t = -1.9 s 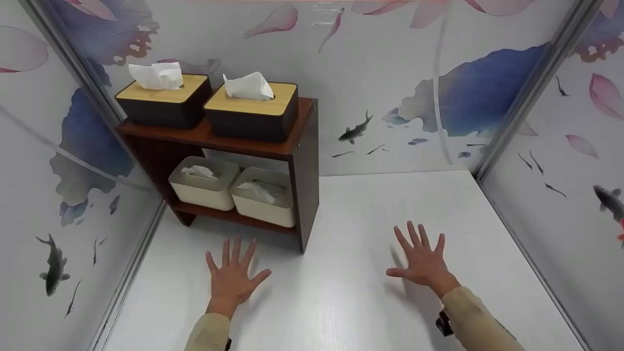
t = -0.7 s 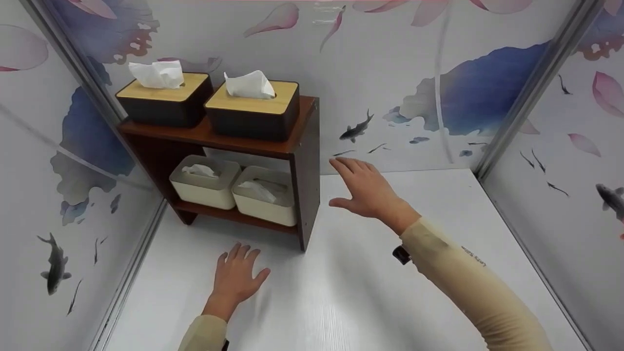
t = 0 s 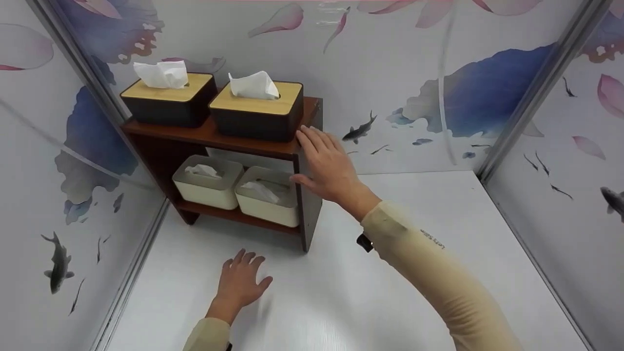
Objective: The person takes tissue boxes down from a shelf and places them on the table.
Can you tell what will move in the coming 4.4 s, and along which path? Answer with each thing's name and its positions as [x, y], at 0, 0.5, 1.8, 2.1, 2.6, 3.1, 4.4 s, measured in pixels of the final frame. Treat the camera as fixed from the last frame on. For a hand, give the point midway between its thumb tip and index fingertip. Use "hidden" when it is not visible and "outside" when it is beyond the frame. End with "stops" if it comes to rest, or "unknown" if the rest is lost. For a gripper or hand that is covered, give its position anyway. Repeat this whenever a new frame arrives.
brown wooden shelf: [236, 165] [235, 165] [243, 162] [248, 162] [250, 161] [256, 161] [300, 161]
left hand: [272, 267] [271, 269] [260, 257] [235, 232] [166, 168] [172, 160] [212, 157]
right hand: [300, 157] [299, 155] [325, 144] [332, 142] [336, 141] [345, 140] [390, 137]

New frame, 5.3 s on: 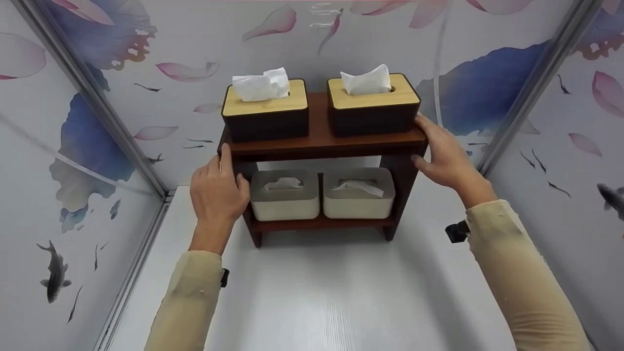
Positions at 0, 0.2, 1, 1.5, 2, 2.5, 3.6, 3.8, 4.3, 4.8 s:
black tissue box with bamboo lid: [372, 102] [372, 102] [372, 102] [372, 102] [360, 102] [349, 108] [347, 115] [345, 117] [354, 123] [380, 120]
right hand: [416, 137] [416, 137] [414, 138] [412, 107] [388, 88] [382, 101] [369, 112] [370, 117] [374, 122] [396, 114]

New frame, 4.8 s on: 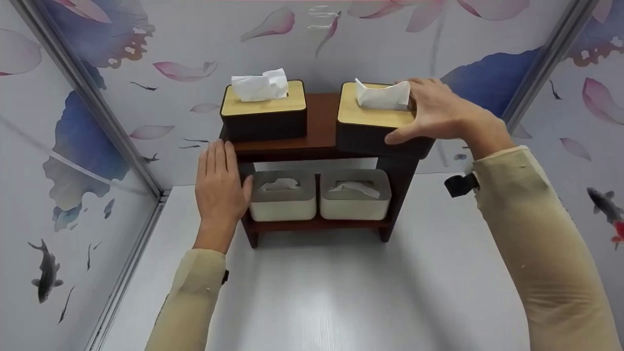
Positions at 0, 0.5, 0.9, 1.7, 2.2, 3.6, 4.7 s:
black tissue box with bamboo lid: [385, 118] [426, 120] [463, 123] [494, 159] [474, 216] [438, 266] [449, 261]
right hand: [393, 116] [429, 117] [468, 118] [498, 161] [478, 219] [445, 267] [459, 266]

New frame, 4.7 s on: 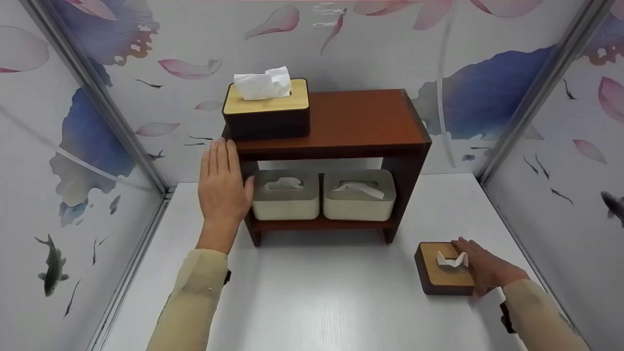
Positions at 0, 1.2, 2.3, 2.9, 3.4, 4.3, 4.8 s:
black tissue box with bamboo lid: [451, 267] [424, 270] stops
black tissue box with bamboo lid: [267, 107] [267, 107] [267, 107] [267, 107] [268, 109] [282, 118] [282, 119]
right hand: [465, 270] [433, 254] [348, 203] [323, 126] [300, 96] [309, 113] [302, 107]

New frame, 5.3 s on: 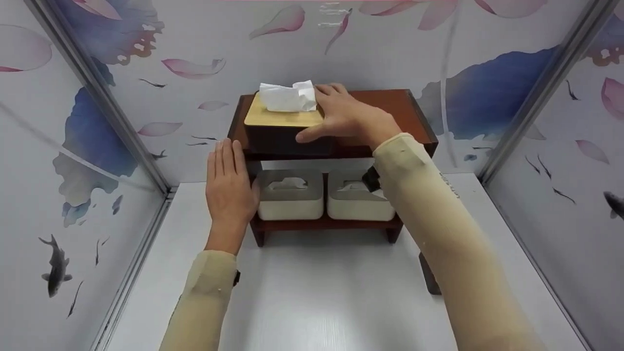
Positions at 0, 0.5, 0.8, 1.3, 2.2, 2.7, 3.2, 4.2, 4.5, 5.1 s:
black tissue box with bamboo lid: [290, 122] [294, 125] [303, 128] [312, 137] [328, 188] [335, 202] [339, 226] [359, 268] [367, 271] [379, 269]
right hand: [308, 117] [310, 122] [319, 125] [329, 136] [346, 180] [351, 199] [354, 222] [369, 264] [376, 267] [387, 266]

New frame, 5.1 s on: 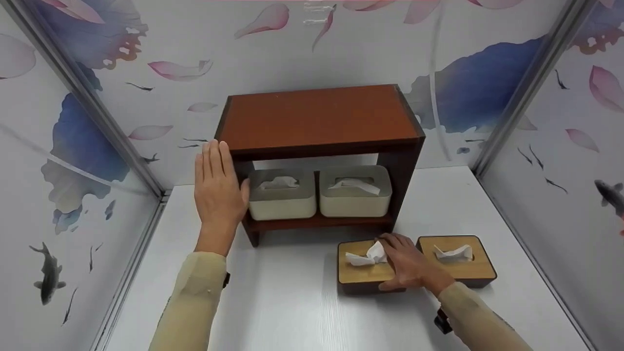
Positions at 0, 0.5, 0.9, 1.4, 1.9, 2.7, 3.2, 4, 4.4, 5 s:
right hand: [381, 262] [385, 265] [386, 265] [387, 265] [386, 254] [345, 206] [339, 189] stops

